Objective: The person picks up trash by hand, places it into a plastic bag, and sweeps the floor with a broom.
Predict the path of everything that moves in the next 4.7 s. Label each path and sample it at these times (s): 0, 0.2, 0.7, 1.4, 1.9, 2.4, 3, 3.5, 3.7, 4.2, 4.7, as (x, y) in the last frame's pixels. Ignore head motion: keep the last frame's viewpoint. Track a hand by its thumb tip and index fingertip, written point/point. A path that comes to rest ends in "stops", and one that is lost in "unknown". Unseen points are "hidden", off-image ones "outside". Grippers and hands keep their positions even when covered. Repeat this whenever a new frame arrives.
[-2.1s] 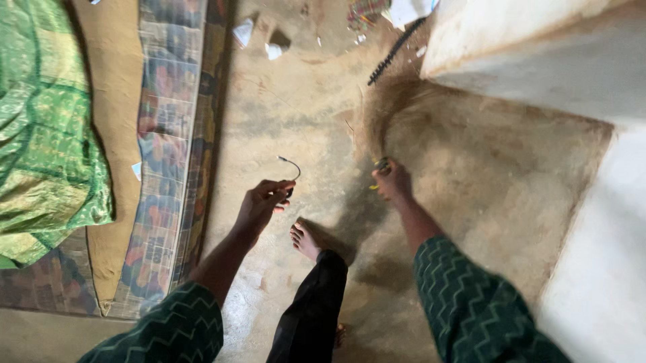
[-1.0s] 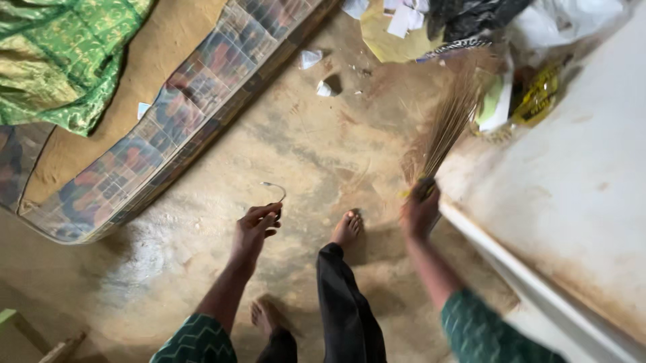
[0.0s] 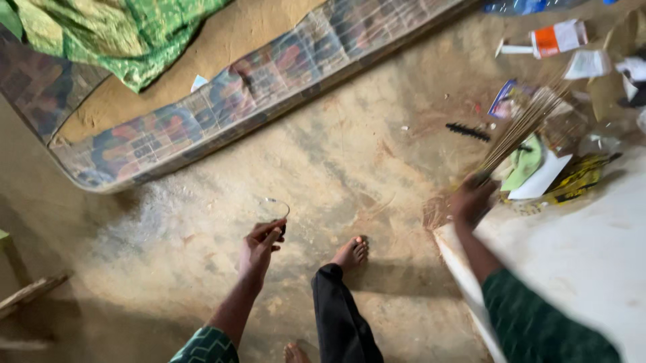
straw hand broom: (515, 136) (358, 204) (443, 155) (403, 220) (472, 224) (439, 171) (358, 312) (398, 274) (372, 236) (379, 204) (442, 220)
short black cable with plug: (286, 215) (299, 202) (311, 190) (375, 171) (418, 173) (417, 114) (424, 171) (386, 203) (383, 207) (388, 171) (377, 123)
light green rag: (522, 163) (522, 163) (522, 163) (522, 163) (522, 163) (544, 158) (615, 140) stops
yellow and black plastic wrapper: (576, 178) (576, 178) (576, 178) (576, 178) (576, 178) (574, 167) (565, 161) stops
orange and white box: (558, 38) (580, 46) stops
small black plastic bag: (636, 89) (638, 83) (643, 71) outside stops
pale yellow plastic sheet: (618, 61) (628, 97) (628, 97) (628, 97) (628, 97) hidden hidden hidden hidden hidden hidden
beige paper scrap: (502, 165) (502, 165) (502, 165) (502, 165) (502, 165) (518, 158) (576, 113) stops
left hand: (279, 228)/(285, 220) (292, 216)/(297, 209) (303, 203)/(308, 196) (359, 184)/(364, 179) (402, 182)/(408, 178) (403, 113)/(403, 110) (411, 164)/(410, 169) (372, 199)/(373, 201) (367, 214)/(369, 214) (368, 171)/(369, 172) (362, 125)/(365, 129)
right hand: (474, 173)/(488, 179) (350, 273)/(363, 253) (445, 198)/(451, 197) (393, 273)/(405, 265) (420, 271)/(441, 272) (429, 185)/(420, 187) (311, 331)/(326, 335) (373, 293)/(369, 292) (336, 261)/(350, 260) (370, 207)/(362, 211) (408, 255)/(410, 253)

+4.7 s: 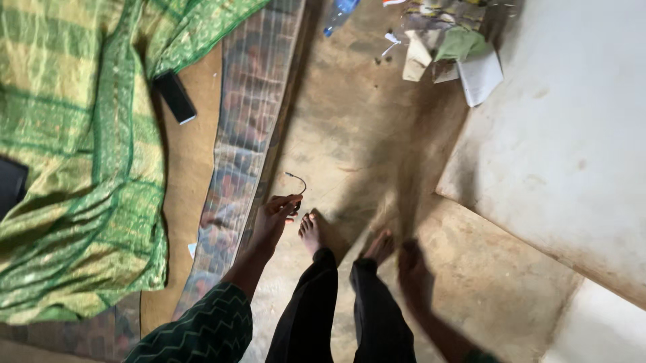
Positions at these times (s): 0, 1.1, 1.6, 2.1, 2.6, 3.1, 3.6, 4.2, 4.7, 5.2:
straw hand broom: (408, 202) (333, 186) (542, 44) (402, 119) outside outside outside outside outside (350, 60)
short black cable with plug: (303, 189) (318, 148) (324, 177) (342, 109) hidden hidden hidden hidden hidden hidden
small purple booklet: (429, 7) (429, 7) (429, 7) hidden hidden hidden outside outside outside outside
light green rag: (459, 43) (459, 43) (489, 33) (482, 46) stops
yellow and black plastic wrapper: (452, 83) (452, 83) outside outside stops
beige paper scrap: (416, 56) (416, 56) (474, 5) (460, 26) stops
left hand: (293, 202)/(300, 198) (309, 164)/(315, 159) (318, 195)/(324, 191) (330, 127)/(336, 129) (387, 43)/(378, 66) (381, 9)/(370, 27) (381, 23)/(375, 36) (388, 4)/(373, 21) (407, 18)/(376, 39) (353, 159)/(332, 177)
right hand: (405, 249)/(409, 242) (362, 214)/(365, 212) (516, 106)/(515, 109) (394, 167)/(403, 165) (390, 60)/(391, 54) (414, 94)/(414, 86) (412, 28)/(421, 20) outside outside outside

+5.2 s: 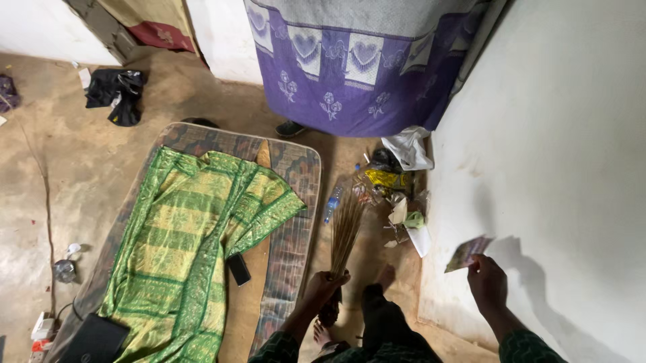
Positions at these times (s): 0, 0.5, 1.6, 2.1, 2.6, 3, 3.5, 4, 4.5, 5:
straw hand broom: (342, 247) (364, 277) outside outside outside outside outside outside outside outside
small purple booklet: (468, 253) (474, 301) outside outside outside outside outside outside outside outside
left hand: (347, 277)/(341, 286) (365, 328)/(355, 327) outside outside outside outside outside outside outside outside
right hand: (476, 261)/(475, 256) (478, 301)/(481, 303) outside outside outside outside outside outside outside outside

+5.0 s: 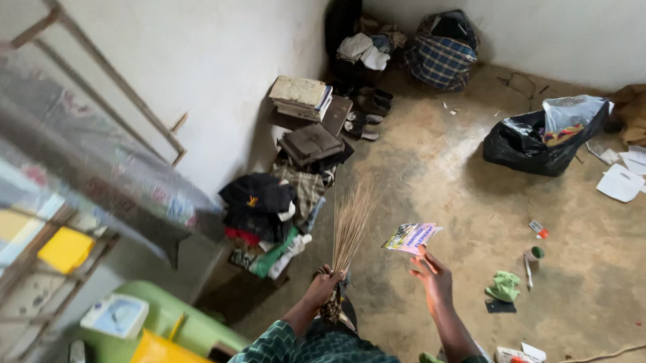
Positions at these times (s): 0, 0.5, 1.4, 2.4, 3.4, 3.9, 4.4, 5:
straw hand broom: (346, 242) (322, 142) (280, 115) (346, 58) (450, 56) (472, 75) (433, 52) (446, 51)
small purple booklet: (412, 237) (392, 167) (297, 95) stops
left hand: (344, 271)/(343, 281) (318, 170)/(320, 180) (301, 130)/(306, 142) (296, 117)/(290, 121) (370, 85)/(374, 97) (454, 91)/(455, 100) (450, 68)/(457, 75) (445, 74)/(443, 83)
right hand: (420, 261)/(420, 251) (400, 166)/(399, 163) (306, 93)/(304, 103) (351, 82)/(351, 84) (436, 81)/(435, 85) (466, 96)/(465, 98) (467, 34)/(484, 22) (452, 65)/(450, 71)

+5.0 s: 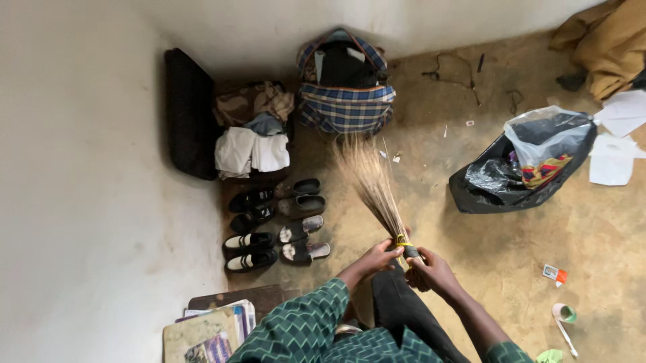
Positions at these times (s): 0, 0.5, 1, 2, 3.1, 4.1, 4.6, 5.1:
straw hand broom: (382, 202) (354, 165) (366, 179) (451, 173) (434, 123) (430, 92) (438, 83) (451, 85)
left hand: (400, 247)/(399, 243) (365, 203)/(365, 198) (343, 185)/(341, 183) (385, 165)/(385, 166) (404, 92)/(403, 94) (399, 60)/(396, 64) (435, 52)/(431, 55) (464, 50)/(460, 53)
right hand: (410, 259)/(408, 256) (372, 196)/(378, 194) (379, 187)/(382, 190) (453, 188)/(460, 190) (433, 130)/(435, 136) (423, 101)/(423, 111) (451, 94)/(451, 98) (463, 86)/(465, 92)

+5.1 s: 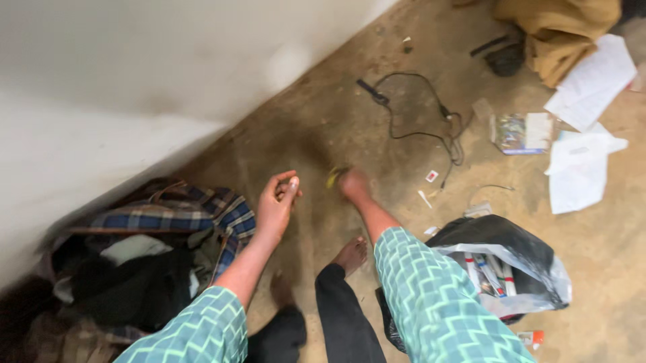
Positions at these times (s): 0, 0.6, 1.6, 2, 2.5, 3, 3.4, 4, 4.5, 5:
straw hand broom: (319, 156) (315, 147) (386, 163) stops
long black cable: (412, 106) (412, 106) (412, 106) (412, 106) (416, 102) (450, 102) outside hidden hidden hidden
left hand: (295, 183)/(295, 178) (312, 125)/(314, 124) (387, 93)/(381, 100) (396, 64)/(392, 67) (391, 62)/(395, 57) (414, 68)/(407, 75) outside unknown
right hand: (334, 168)/(343, 172) (322, 164)/(323, 157) (423, 178)/(428, 171) (433, 126)/(434, 117) (440, 118)/(446, 111) (473, 141)/(475, 134) outside unknown

